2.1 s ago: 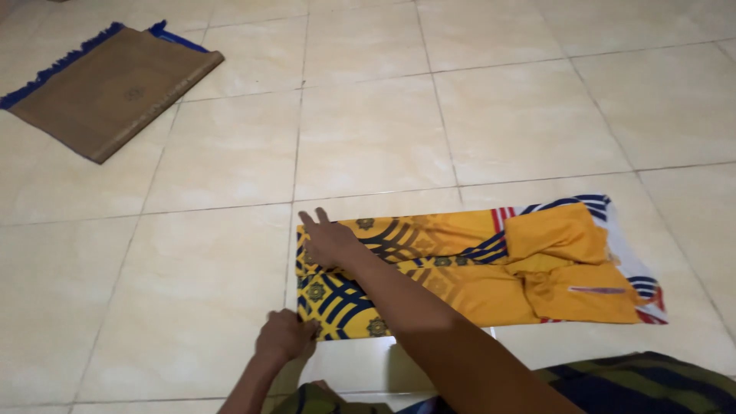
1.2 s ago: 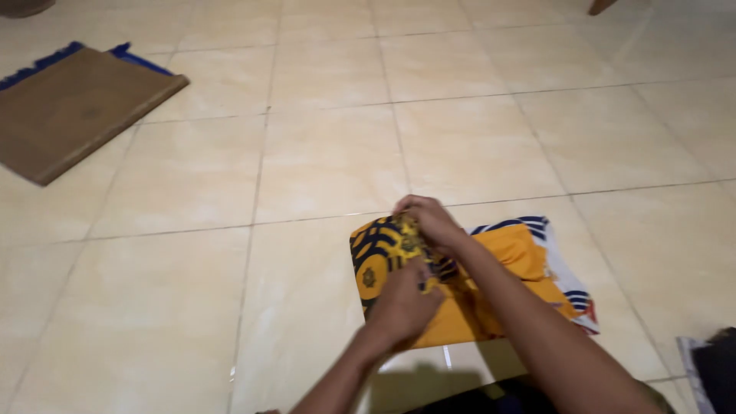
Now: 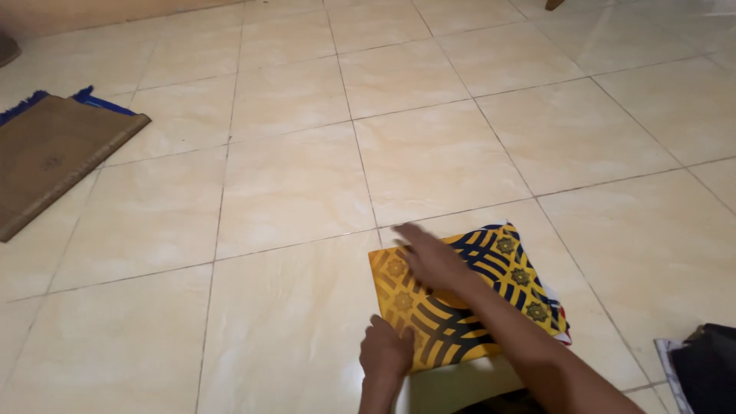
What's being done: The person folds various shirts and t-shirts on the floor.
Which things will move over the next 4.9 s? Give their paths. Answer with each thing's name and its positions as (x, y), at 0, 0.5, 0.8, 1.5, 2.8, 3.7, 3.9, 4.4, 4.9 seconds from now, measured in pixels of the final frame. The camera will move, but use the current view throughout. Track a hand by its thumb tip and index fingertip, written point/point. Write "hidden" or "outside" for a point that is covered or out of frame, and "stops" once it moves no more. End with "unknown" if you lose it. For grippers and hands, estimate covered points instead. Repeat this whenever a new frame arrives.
yellow and white running jersey: (466, 299) (443, 302) (392, 266) (356, 298) (369, 349) (368, 346) (366, 348) (363, 345) (365, 351)
left hand: (409, 326)/(377, 324) (371, 342)/(361, 343) (311, 263)/(307, 264) (320, 373)/(321, 365) (304, 303)/(296, 301) (313, 309)/(300, 291) (315, 328)/(285, 310) (324, 412)/(310, 413) outside/(297, 409)
right hand: (414, 252)/(398, 227) (384, 256)/(376, 252) (391, 187)/(387, 184) (436, 341)/(427, 333) (391, 265)/(397, 261) (396, 272)/(411, 254) (409, 296)/(422, 283) (426, 358)/(423, 373) (431, 368)/(431, 378)

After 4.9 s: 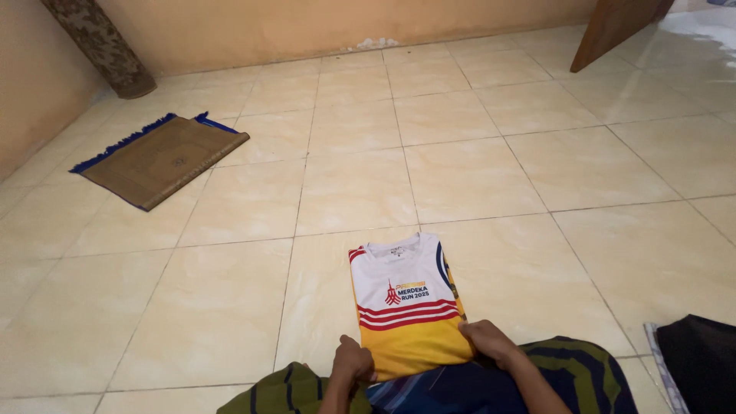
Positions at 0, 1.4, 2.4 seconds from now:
left hand: (369, 350)/(349, 347) (388, 281)/(369, 259) (384, 339)/(383, 342)
right hand: (460, 323)/(460, 334) (422, 278)/(425, 255) (415, 365)/(404, 329)

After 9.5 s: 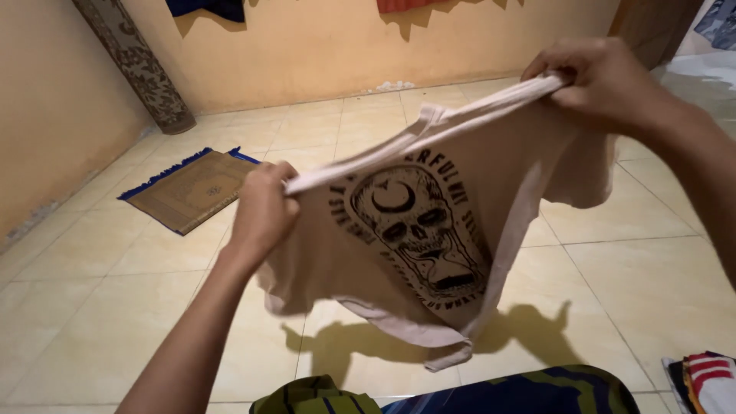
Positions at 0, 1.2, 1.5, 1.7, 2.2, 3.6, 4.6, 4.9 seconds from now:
beige skull-print t-shirt: (420, 224) (533, 241) (602, 241) (542, 269) (515, 319) (448, 326) (451, 327) (455, 327)
left hand: (287, 196)/(296, 185) (391, 243)/(401, 239) (501, 271)/(498, 271) (438, 299)/(434, 294) (375, 407)/(374, 406) outside/(394, 408) outside outside/(338, 407)

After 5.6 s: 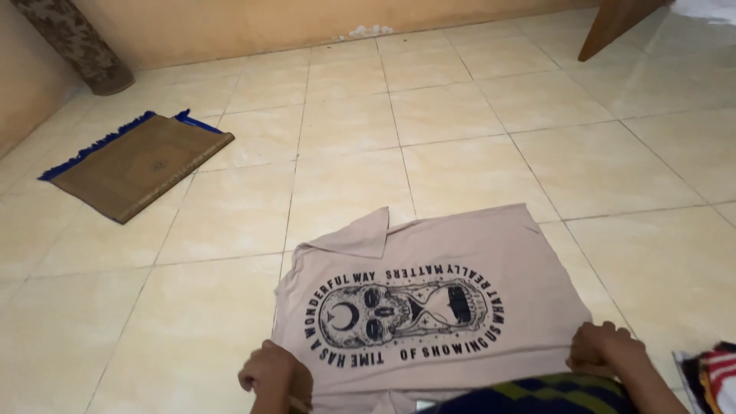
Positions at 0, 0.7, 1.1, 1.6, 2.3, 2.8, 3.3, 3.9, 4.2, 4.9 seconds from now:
beige skull-print t-shirt: (425, 310) (413, 297) (410, 294) (410, 294) (416, 296) (422, 298) (411, 296) (413, 295) (417, 291) (422, 273)
left hand: (294, 371)/(267, 355) (347, 242)/(340, 226) (315, 199)/(317, 206) (337, 207)/(330, 200) (336, 238)/(328, 223) (327, 280)/(316, 270) (373, 393)/(368, 388) outside/(353, 398) (314, 365)/(314, 338) (312, 308)/(294, 310)
right hand: (567, 365)/(578, 339) (494, 218)/(491, 194) (492, 213)/(495, 208) (490, 212)/(495, 206) (492, 215)/(503, 197) (511, 266)/(516, 238) (549, 345)/(545, 345) (588, 367)/(584, 353) (580, 333)/(580, 337) (543, 295)/(561, 290)

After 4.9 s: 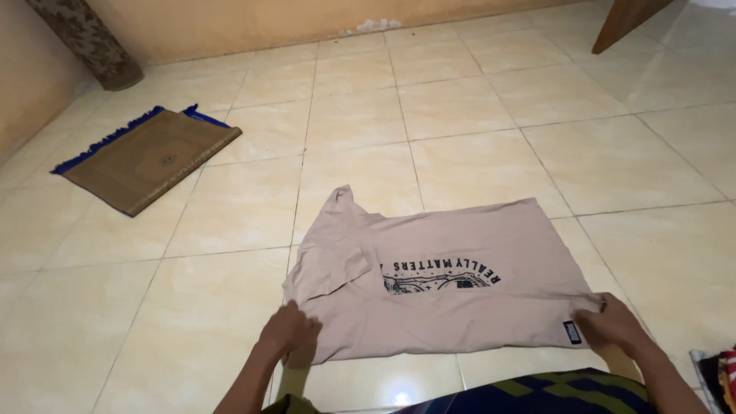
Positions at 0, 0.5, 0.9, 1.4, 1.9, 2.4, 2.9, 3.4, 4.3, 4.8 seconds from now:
beige skull-print t-shirt: (437, 282) (435, 278) (435, 281) (434, 286) (437, 290) (440, 291) (435, 299) (441, 293) (447, 297) (444, 291)
left hand: (318, 321)/(298, 321) (305, 333)/(299, 331) (295, 353)/(286, 332) (292, 361)/(292, 348) (316, 352)/(308, 337) (423, 365)/(406, 314) (336, 342)/(305, 320) (320, 357)/(305, 325) (331, 290)/(334, 295) (315, 300)/(317, 296)
right hand: (572, 309)/(590, 302) (587, 297)/(604, 294) (590, 322)/(580, 314) (592, 325)/(577, 290) (585, 325)/(583, 292) (507, 347)/(490, 304) (552, 339)/(551, 299) (541, 318)/(542, 281) (372, 275)/(371, 278) (379, 286)/(375, 295)

